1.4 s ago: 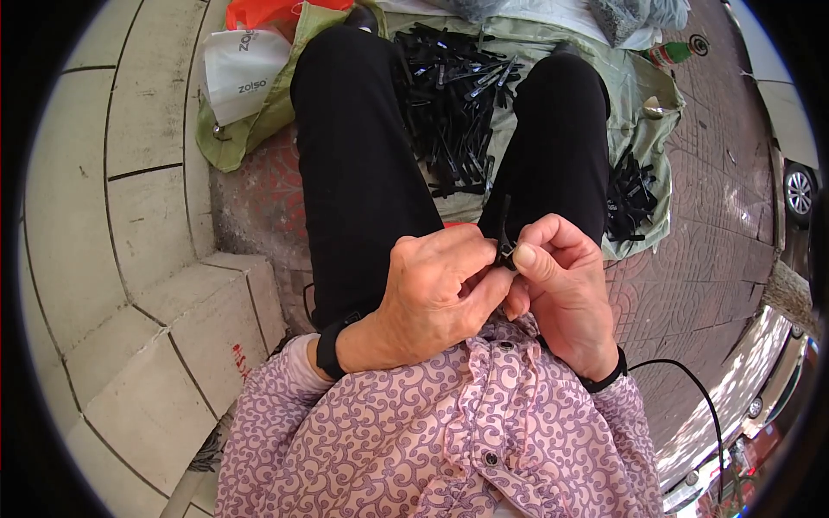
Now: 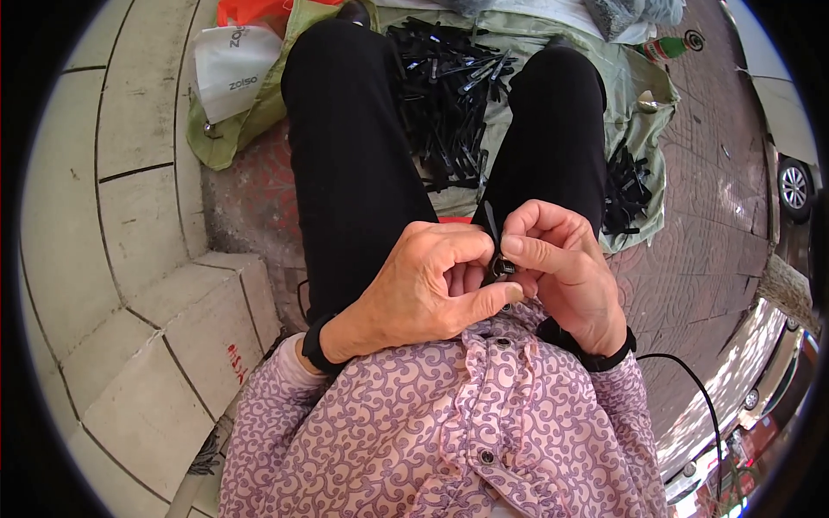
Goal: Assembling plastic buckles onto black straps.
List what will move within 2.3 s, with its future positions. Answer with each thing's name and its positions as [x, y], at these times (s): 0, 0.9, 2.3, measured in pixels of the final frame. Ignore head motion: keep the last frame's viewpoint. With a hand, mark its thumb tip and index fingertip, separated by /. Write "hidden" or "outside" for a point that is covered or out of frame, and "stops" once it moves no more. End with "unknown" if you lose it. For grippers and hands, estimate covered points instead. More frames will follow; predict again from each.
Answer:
black strap with plastic buckle: [496, 256] [503, 233] [529, 245]
left hand: [509, 284]/[479, 282] [513, 256]/[499, 218] [519, 258]/[519, 223]
right hand: [512, 236]/[511, 240] [526, 212]/[523, 223] [540, 233]/[537, 237]

